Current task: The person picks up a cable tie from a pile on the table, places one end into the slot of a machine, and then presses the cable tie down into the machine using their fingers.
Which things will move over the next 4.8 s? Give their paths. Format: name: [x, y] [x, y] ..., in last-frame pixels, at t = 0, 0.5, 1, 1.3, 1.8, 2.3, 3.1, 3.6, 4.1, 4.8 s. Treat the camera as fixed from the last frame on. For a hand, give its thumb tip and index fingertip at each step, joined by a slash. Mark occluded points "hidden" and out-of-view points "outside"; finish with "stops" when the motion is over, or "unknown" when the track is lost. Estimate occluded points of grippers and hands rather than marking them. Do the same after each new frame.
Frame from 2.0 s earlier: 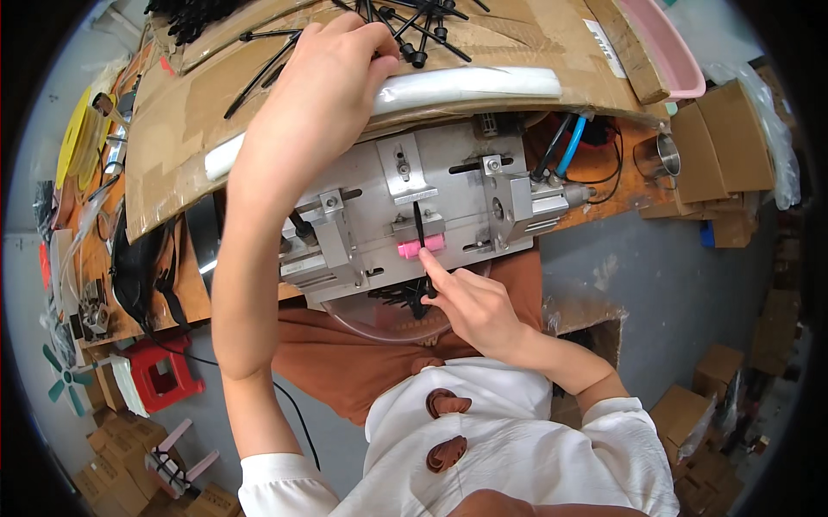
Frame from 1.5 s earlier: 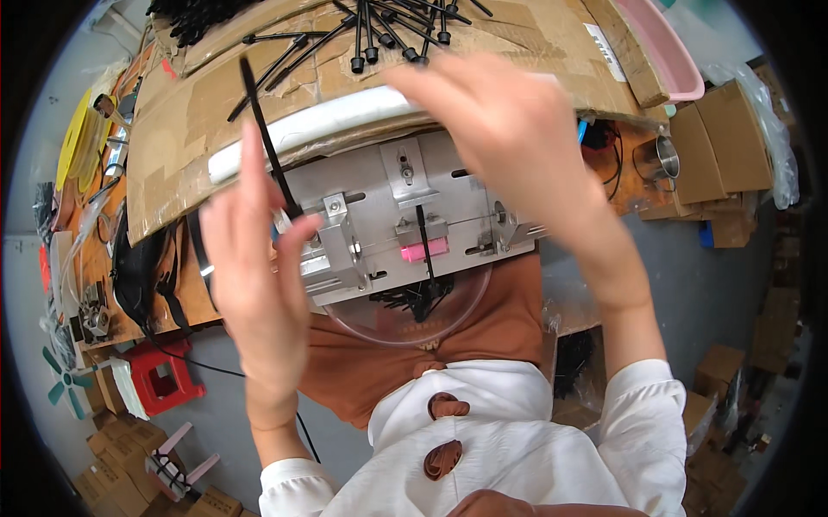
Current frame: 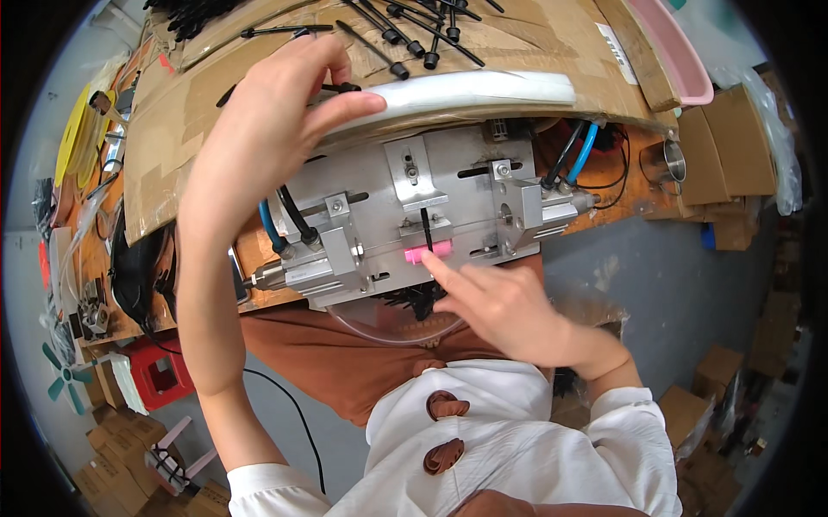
black cable tie: [428, 237] [430, 264] hidden hidden hidden hidden hidden hidden hidden hidden
black cable tie: [333, 88] [398, 229] [420, 232] [433, 257] hidden hidden hidden hidden hidden hidden
black cable tie: [373, 49] [380, 35] [589, 23] [457, 242] [431, 253] hidden hidden hidden hidden hidden
black cable tie: [226, 96] [226, 96] [226, 96] [226, 96] [263, 82] [427, 229] hidden hidden hidden hidden
black cable tie: hidden hidden [373, 18] [373, 18] [373, 18] [368, 31] [421, 237] hidden hidden hidden
black cable tie: hidden hidden hidden hidden hidden hidden [315, 22] [417, 237] [438, 255] hidden
black cable tie: [440, 37] [440, 37] [440, 37] [440, 37] [440, 37] [440, 37] [440, 37] [349, 23] [472, 234] hidden
black cable tie: [285, 28] [285, 28] [285, 28] [285, 28] [285, 28] [285, 28] [285, 28] [285, 28] [285, 28] [248, 57]
left hand: [359, 98]/[335, 77] [414, 305]/[401, 254] [436, 294]/[426, 246] [303, 110]/[285, 78] [293, 100]/[277, 92] [430, 307]/[431, 249] [323, 91]/[322, 72] [425, 316]/[431, 259] [327, 200]/[355, 138] [217, 81]/[226, 68]
right hand: [445, 293]/[427, 245] [398, 34]/[371, 23] [620, 51]/[581, 26] [465, 299]/[465, 258] [446, 273]/[430, 216] [382, 3]/[379, 9] [436, 302]/[426, 253] [382, 6]/[387, 1] [479, 297]/[477, 252] [508, 159]/[486, 127]

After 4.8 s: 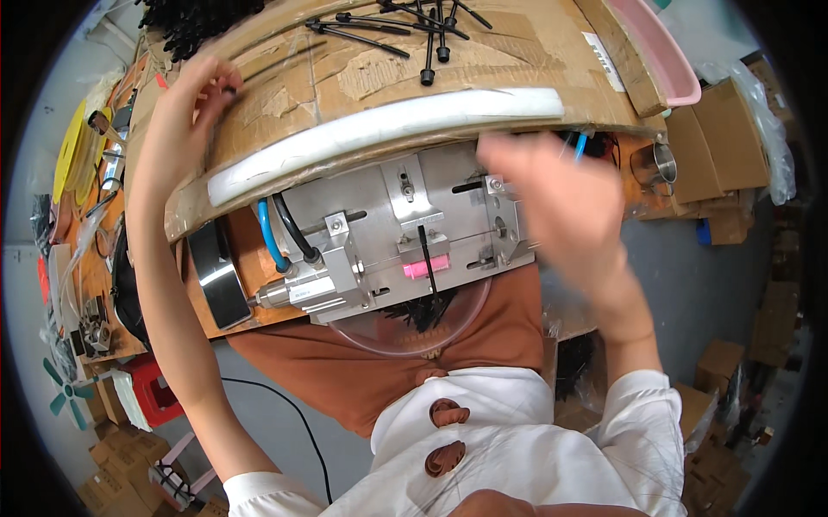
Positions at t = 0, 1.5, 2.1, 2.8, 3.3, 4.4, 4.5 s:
black cable tie: [255, 74] [425, 243] hidden hidden hidden hidden hidden
black cable tie: hidden [548, 141] [432, 242] hidden hidden hidden hidden
black cable tie: hidden [293, 54] [293, 54] [315, 105] [428, 242] hidden hidden
black cable tie: hidden hidden hidden [410, 5] hidden [426, 248] [434, 254]
left hand: [223, 96]/[232, 83] [431, 315]/[431, 261] [368, 270]/[373, 198] [269, 151]/[278, 125] [437, 317]/[434, 265] [398, 315]/[379, 259] [367, 270]/[353, 204]
right hand: [507, 174]/[486, 144] [527, 233]/[539, 188] [447, 314]/[438, 260] [438, 19]/[442, 13] outside [439, 315]/[431, 263] [451, 313]/[442, 257]

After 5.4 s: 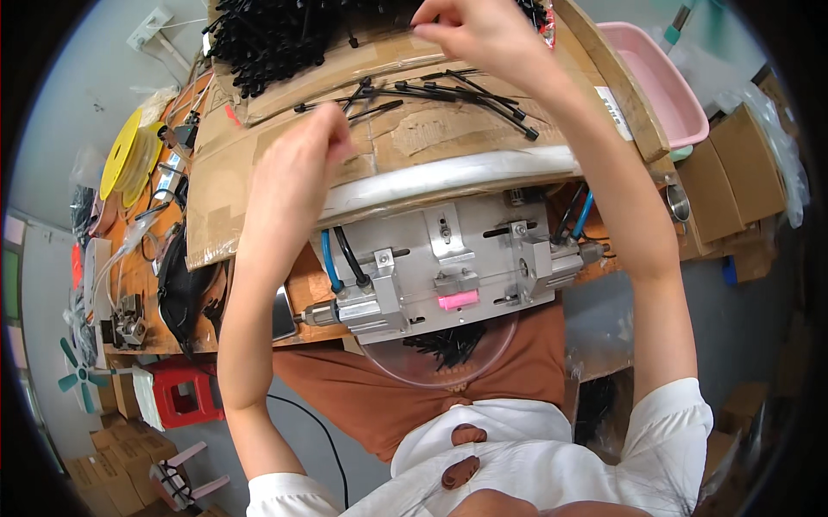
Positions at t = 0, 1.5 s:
black cable tie: [369, 111] [343, 114]
left hand: [329, 145]/[327, 132] [303, 137]/[315, 115]
right hand: [425, 31]/[425, 26] [470, 343]/[463, 303]

